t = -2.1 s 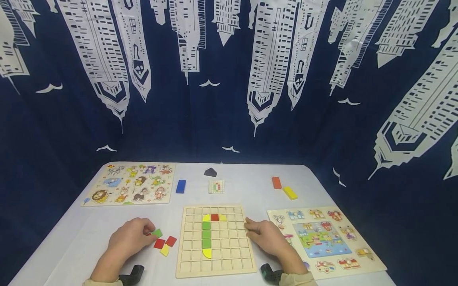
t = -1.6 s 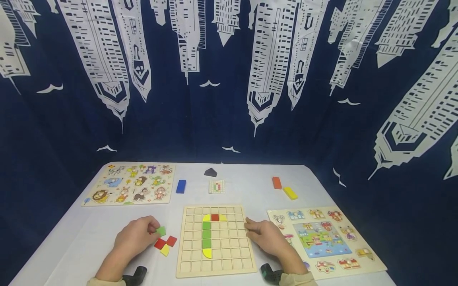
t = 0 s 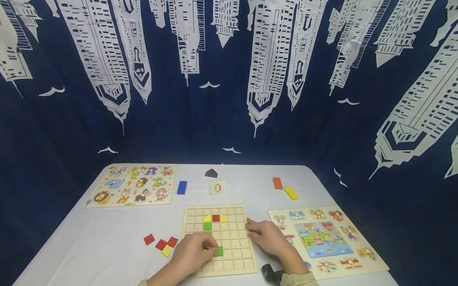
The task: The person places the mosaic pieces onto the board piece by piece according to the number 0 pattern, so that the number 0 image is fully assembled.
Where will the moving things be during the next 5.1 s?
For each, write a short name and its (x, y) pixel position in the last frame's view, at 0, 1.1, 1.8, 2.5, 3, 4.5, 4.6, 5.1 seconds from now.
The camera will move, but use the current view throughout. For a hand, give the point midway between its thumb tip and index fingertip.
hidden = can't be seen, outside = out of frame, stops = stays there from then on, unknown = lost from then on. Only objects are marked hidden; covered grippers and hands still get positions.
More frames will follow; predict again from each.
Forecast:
red square tile: (149, 239) (149, 239) (149, 239) (149, 238) (149, 236) (221, 223) stops
left hand: (223, 251) (221, 256) (209, 257) (152, 240) (153, 239) (224, 220) (224, 220) (227, 224)

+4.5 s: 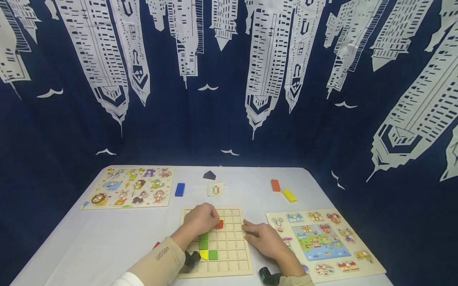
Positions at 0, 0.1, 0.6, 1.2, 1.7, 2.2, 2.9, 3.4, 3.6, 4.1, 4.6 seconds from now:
red square tile: (158, 247) (158, 247) (158, 247) (158, 247) (158, 247) (158, 246) (160, 241) (192, 232) (206, 235) (219, 238) (222, 237)
left hand: (221, 222) (222, 222) (224, 226) (186, 223) (161, 245) (163, 247) (165, 242) (198, 233) (210, 236) (223, 239) (226, 239)

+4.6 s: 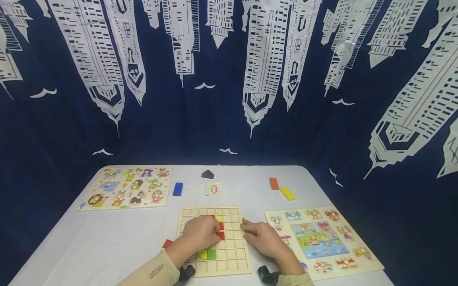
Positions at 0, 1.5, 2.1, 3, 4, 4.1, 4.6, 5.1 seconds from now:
red square tile: (167, 244) (167, 244) (165, 242) (165, 239) (219, 246) stops
left hand: (225, 238) (176, 244) (173, 244) (171, 241) (224, 249) (225, 248) (221, 244) (159, 236)

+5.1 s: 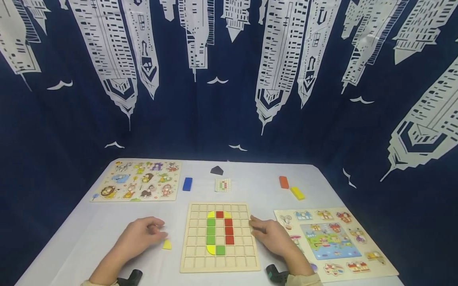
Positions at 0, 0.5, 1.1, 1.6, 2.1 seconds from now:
yellow quarter-circle tile: (167, 245) (168, 241) (173, 239) (215, 252) (230, 250)
left hand: (171, 230) (177, 244) (179, 240) (220, 255) (236, 255)

